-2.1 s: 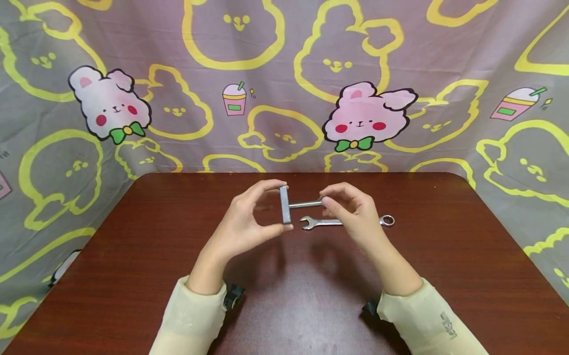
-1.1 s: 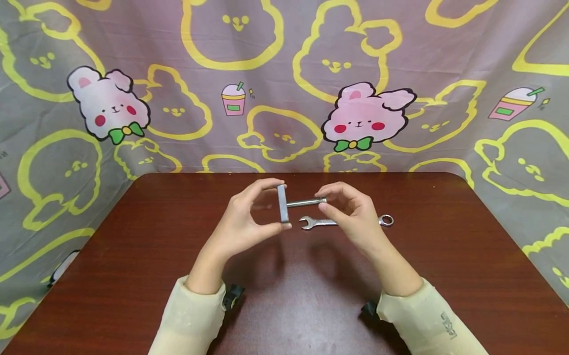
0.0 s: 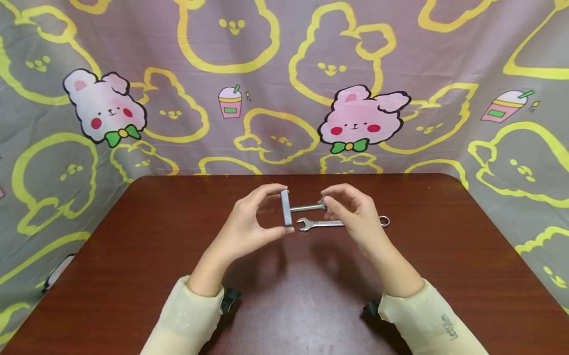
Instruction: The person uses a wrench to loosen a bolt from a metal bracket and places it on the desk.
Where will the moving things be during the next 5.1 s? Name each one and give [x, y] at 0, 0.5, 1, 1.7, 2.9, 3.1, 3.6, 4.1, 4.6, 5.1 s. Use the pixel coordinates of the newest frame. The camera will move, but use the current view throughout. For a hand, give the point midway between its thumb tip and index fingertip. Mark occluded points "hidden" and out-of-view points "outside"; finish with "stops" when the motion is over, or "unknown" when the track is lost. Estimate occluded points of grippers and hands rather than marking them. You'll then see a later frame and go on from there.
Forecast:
gray metal bracket plate: [286, 209] [286, 214] [281, 225] [279, 233] [281, 241] [284, 242] [281, 244] [278, 243] [281, 246] [283, 248]
silver hex bolt: [307, 208] [306, 213] [303, 223] [301, 231] [303, 239] [306, 241] [303, 242] [301, 240] [304, 245] [306, 246]
left hand: [289, 211] [289, 217] [284, 227] [283, 235] [284, 243] [286, 244] [284, 245] [282, 244] [284, 247] [285, 248]
right hand: [322, 198] [320, 211] [318, 219] [314, 230] [321, 238] [322, 238] [318, 241] [317, 241] [319, 242] [319, 245]

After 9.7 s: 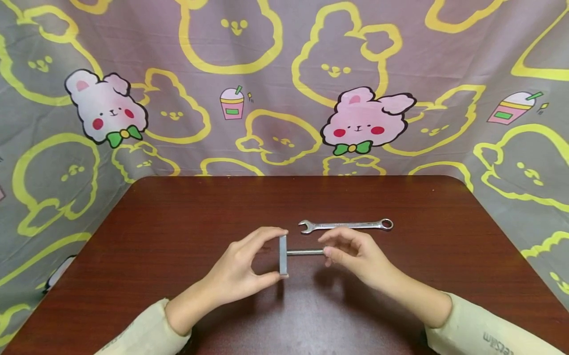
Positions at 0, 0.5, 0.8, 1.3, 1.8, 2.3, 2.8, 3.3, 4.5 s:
gray metal bracket plate: [284, 254] [282, 252] [283, 252] [282, 252] [280, 253] [276, 244] [269, 232] [262, 222] [267, 224]
silver hex bolt: [308, 252] [307, 250] [308, 250] [308, 251] [312, 253] [315, 249] [321, 235] [333, 214] [334, 210]
left hand: [285, 254] [284, 253] [285, 253] [285, 254] [284, 256] [279, 246] [271, 235] [263, 224] [268, 222]
right hand: [322, 249] [320, 252] [322, 252] [323, 255] [325, 252] [327, 247] [332, 233] [342, 213] [341, 206]

